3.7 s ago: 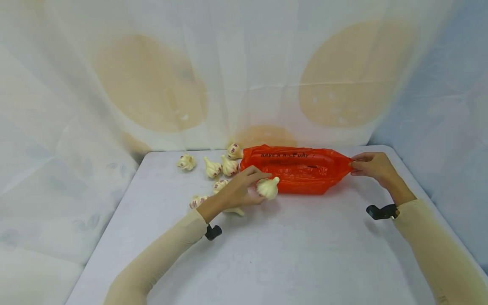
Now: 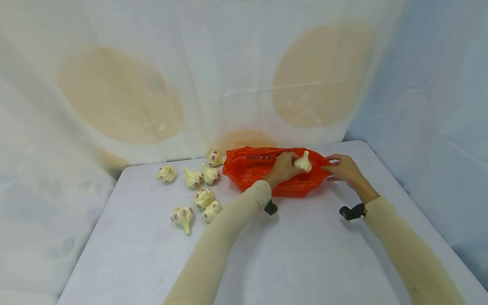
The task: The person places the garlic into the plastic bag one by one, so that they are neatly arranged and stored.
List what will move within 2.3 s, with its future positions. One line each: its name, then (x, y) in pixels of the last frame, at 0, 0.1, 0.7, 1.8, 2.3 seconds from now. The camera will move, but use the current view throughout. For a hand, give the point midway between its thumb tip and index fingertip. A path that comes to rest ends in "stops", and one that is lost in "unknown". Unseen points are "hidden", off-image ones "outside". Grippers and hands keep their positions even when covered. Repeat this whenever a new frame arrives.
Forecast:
left hand: (304, 165) (303, 165) (301, 163) (301, 163) (292, 165)

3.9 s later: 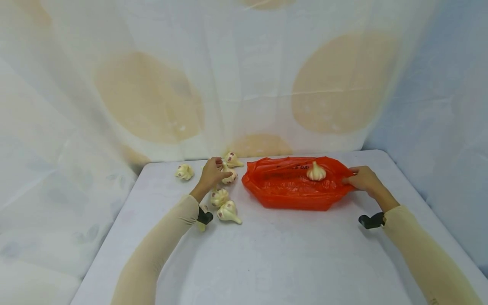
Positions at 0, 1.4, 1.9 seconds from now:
white garlic bulb: (230, 175) (234, 157) (259, 150)
left hand: (228, 167) (235, 155) (259, 148)

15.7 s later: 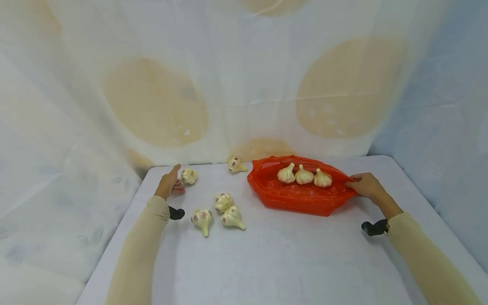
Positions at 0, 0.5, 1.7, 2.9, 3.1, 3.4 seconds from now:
white garlic bulb: (188, 177) (190, 176) (195, 175) (204, 165) (216, 157) (234, 150)
left hand: (180, 172) (186, 173) (194, 173) (205, 165) (217, 157) (235, 151)

